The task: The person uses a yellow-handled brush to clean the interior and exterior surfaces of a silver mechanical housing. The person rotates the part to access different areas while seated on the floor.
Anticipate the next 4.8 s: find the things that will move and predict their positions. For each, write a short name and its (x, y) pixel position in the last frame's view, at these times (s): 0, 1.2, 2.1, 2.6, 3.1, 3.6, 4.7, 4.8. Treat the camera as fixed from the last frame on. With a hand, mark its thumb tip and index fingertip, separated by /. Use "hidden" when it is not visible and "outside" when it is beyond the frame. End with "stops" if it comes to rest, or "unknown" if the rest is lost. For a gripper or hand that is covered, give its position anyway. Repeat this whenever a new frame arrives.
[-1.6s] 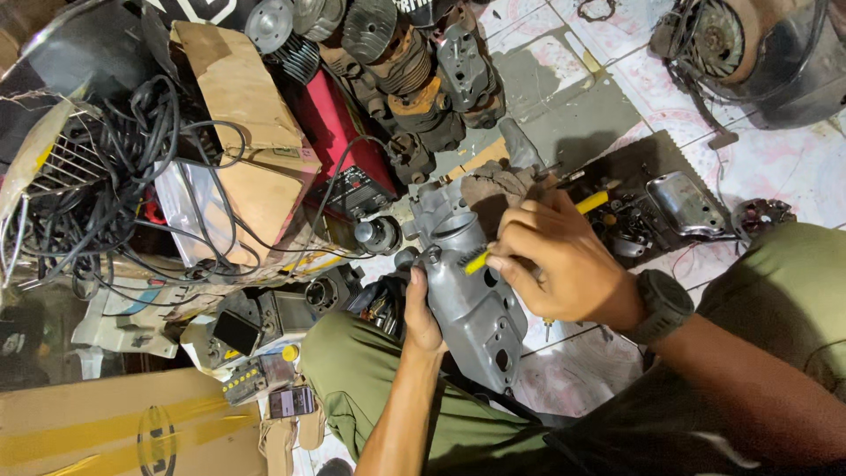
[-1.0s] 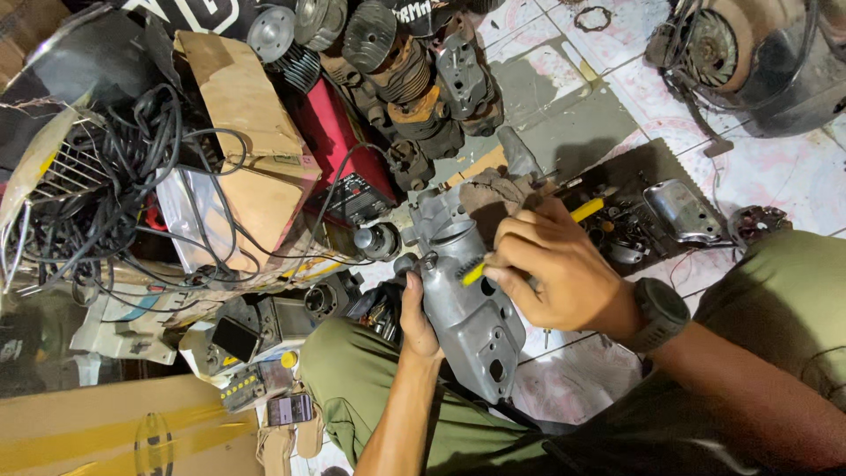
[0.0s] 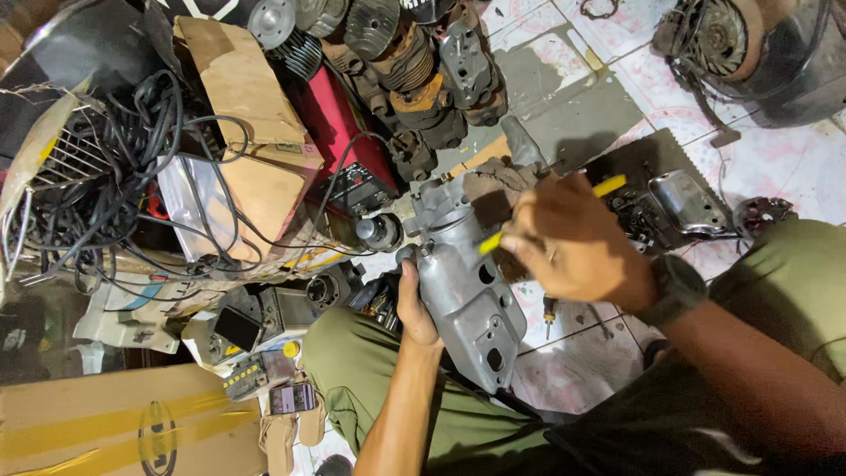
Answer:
yellow-handled brush: (551, 214) (547, 219) (546, 222) (537, 239) (567, 205) (538, 241) (520, 260) (535, 244)
left hand: (406, 257)/(456, 240) (402, 258)/(450, 238) (401, 256)/(453, 235) (402, 255)/(454, 235) (392, 261)/(442, 234) (399, 261)/(448, 238) (398, 264)/(442, 242) (393, 266)/(438, 241)
right hand: (509, 246)/(529, 251) (507, 256)/(520, 260) (506, 257)/(518, 264) (496, 276)/(511, 281) (520, 240)/(532, 241) (498, 281)/(509, 282) (483, 302)/(503, 303) (492, 285)/(516, 284)

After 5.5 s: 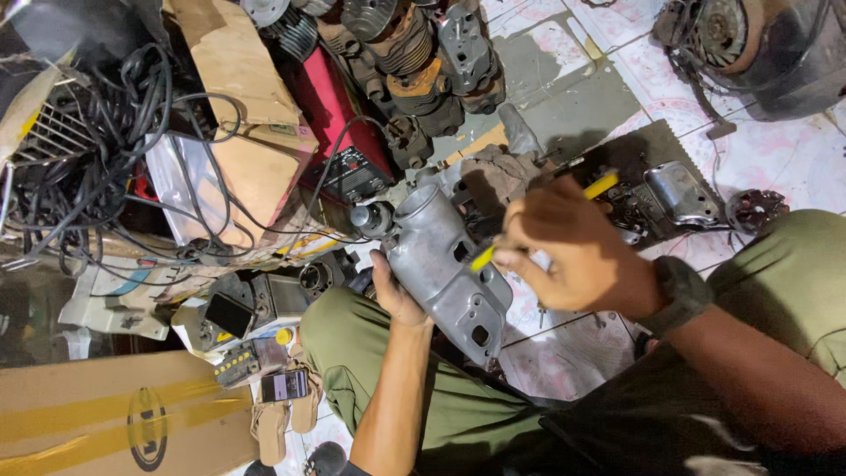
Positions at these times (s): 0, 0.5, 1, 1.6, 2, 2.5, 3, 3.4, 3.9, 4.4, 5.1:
silver metal housing: (447, 271) (444, 274) (444, 273) (446, 274) (436, 269) (436, 271) (433, 269) (437, 270) (437, 271) (433, 270) (426, 270)
left hand: (374, 258)/(419, 222) (370, 258)/(417, 218) (371, 262)/(415, 220) (373, 263)/(418, 218) (365, 259)/(406, 213) (367, 256)/(408, 213) (362, 259)/(407, 210) (369, 253)/(411, 209) (368, 254)/(408, 211) (365, 258)/(405, 210) (356, 262)/(413, 210)

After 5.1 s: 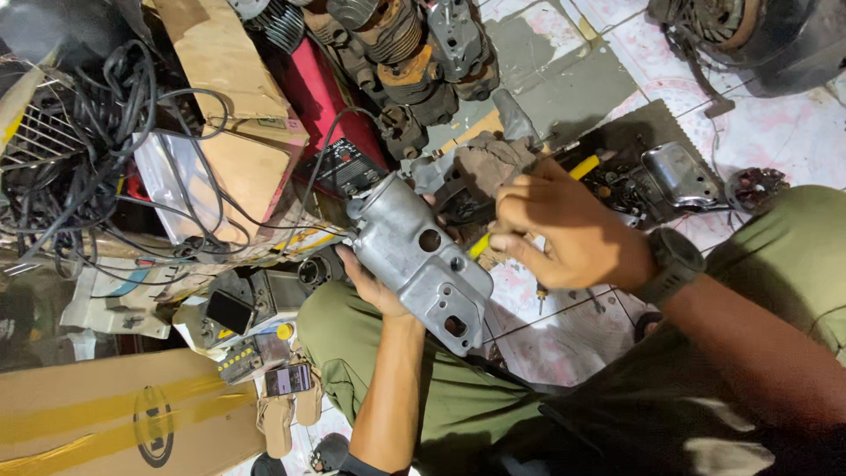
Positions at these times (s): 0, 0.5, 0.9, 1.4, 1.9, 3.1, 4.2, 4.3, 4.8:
silver metal housing: (420, 262) (423, 263) (421, 265) (422, 261) (413, 245) (405, 210) (426, 224) (417, 223) (431, 225)
yellow-handled brush: (533, 208) (534, 210) (529, 215) (537, 212) (512, 241) (531, 229) (527, 249) (537, 260) (526, 251)
left hand: (350, 256)/(405, 202) (353, 257)/(411, 203) (350, 259)/(408, 203) (348, 254)/(409, 197) (352, 242)/(404, 190) (349, 235)/(384, 191) (362, 228)/(405, 190) (358, 227)/(402, 190) (369, 224)/(413, 190)
right hand: (501, 247)/(510, 247) (498, 255)/(511, 253) (496, 267)/(509, 263) (502, 261)/(517, 257) (483, 262)/(488, 227) (526, 231)/(512, 219) (520, 259)/(526, 263) (522, 262)/(528, 267) (509, 248)/(515, 256)

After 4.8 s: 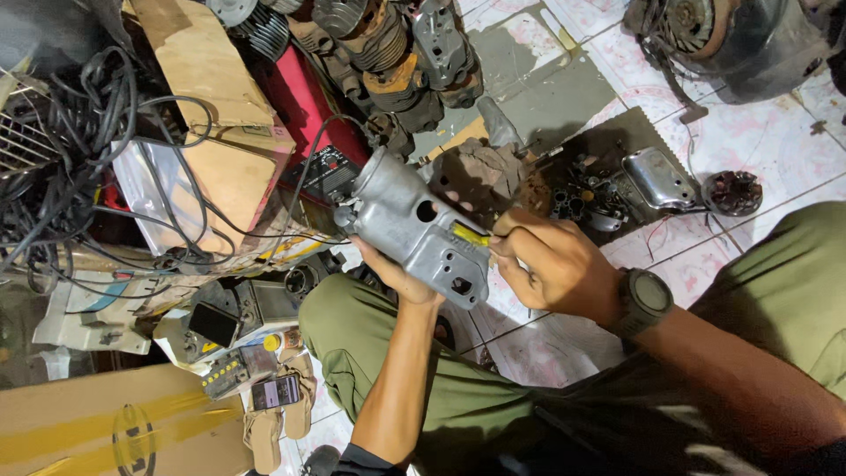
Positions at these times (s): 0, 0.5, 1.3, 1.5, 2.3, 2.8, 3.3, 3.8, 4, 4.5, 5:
yellow-handled brush: (516, 255) (527, 263) (519, 256) (528, 264) (524, 259) (522, 252) (528, 254) (533, 254) (528, 247) (530, 251) (539, 252)
left hand: (358, 232)/(402, 196) (356, 232)/(402, 197) (370, 228)/(415, 197) (362, 229)/(410, 196) (367, 227)/(416, 195) (368, 223)/(418, 192) (366, 222)/(418, 192) (366, 220)/(420, 190) stops
right hand: (499, 253)/(505, 260) (511, 262)/(523, 274) (501, 256)/(514, 270) (507, 263)/(525, 277) (504, 260)/(521, 272) (502, 256)/(517, 271) (508, 261)/(525, 278) (512, 258)/(529, 277) (507, 250)/(524, 265) (507, 260)/(526, 269) (516, 261)/(534, 267)

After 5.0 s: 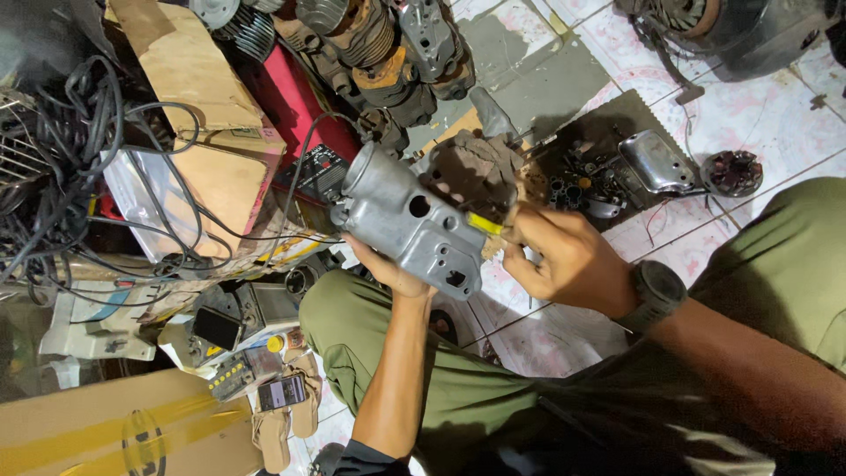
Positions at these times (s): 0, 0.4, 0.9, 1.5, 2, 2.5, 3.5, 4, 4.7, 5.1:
silver metal housing: (412, 225) (418, 225) (415, 222) (410, 219) (417, 210) (440, 213) stops
yellow-handled brush: (529, 242) (528, 242) (526, 240) (521, 230) (533, 195) (529, 212) (533, 203) (521, 227) (535, 205) (521, 228)
left hand: (361, 218)/(416, 184) (363, 216)/(420, 183) (362, 213)/(420, 180) (365, 217)/(423, 185) (365, 212)/(424, 182) (394, 200)/(449, 188) (400, 203)/(453, 191) (403, 206)/(450, 195) stops
right hand: (507, 252)/(524, 258) (504, 252)/(523, 258) (505, 247)/(520, 252) (500, 231)/(508, 233) (506, 216)/(505, 221) (497, 255)/(502, 261) (507, 250)/(508, 258) (498, 272)/(496, 280) (504, 246)/(510, 250) (498, 272)/(491, 280)

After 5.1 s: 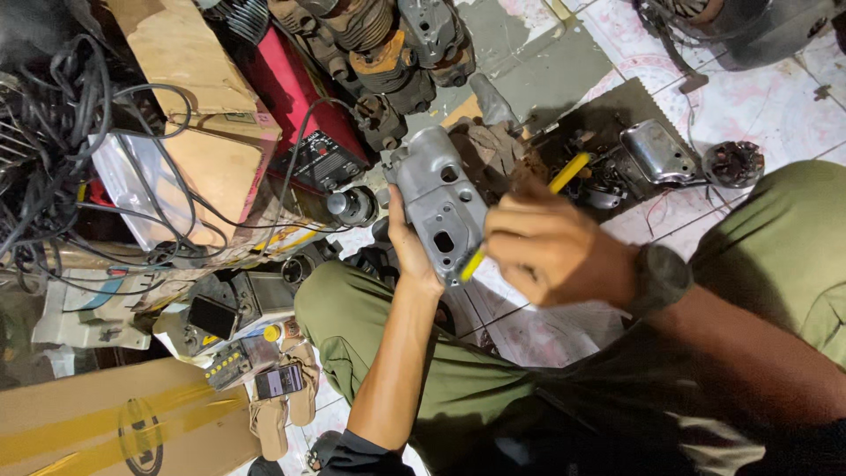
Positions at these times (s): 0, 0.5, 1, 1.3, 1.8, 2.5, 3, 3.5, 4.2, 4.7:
yellow-handled brush: (524, 217) (539, 193) (525, 214) (525, 216) (529, 214) (523, 217) (521, 220) (536, 202) (515, 229) (531, 212)
right hand: (500, 263)/(492, 270) (509, 233)/(507, 241) (495, 259)/(488, 269) (496, 261)/(493, 273) (500, 259)/(505, 272) (493, 260)/(495, 270) (496, 260)/(501, 276) (510, 243)/(512, 256) (485, 270)/(503, 281) (503, 248)/(502, 263)

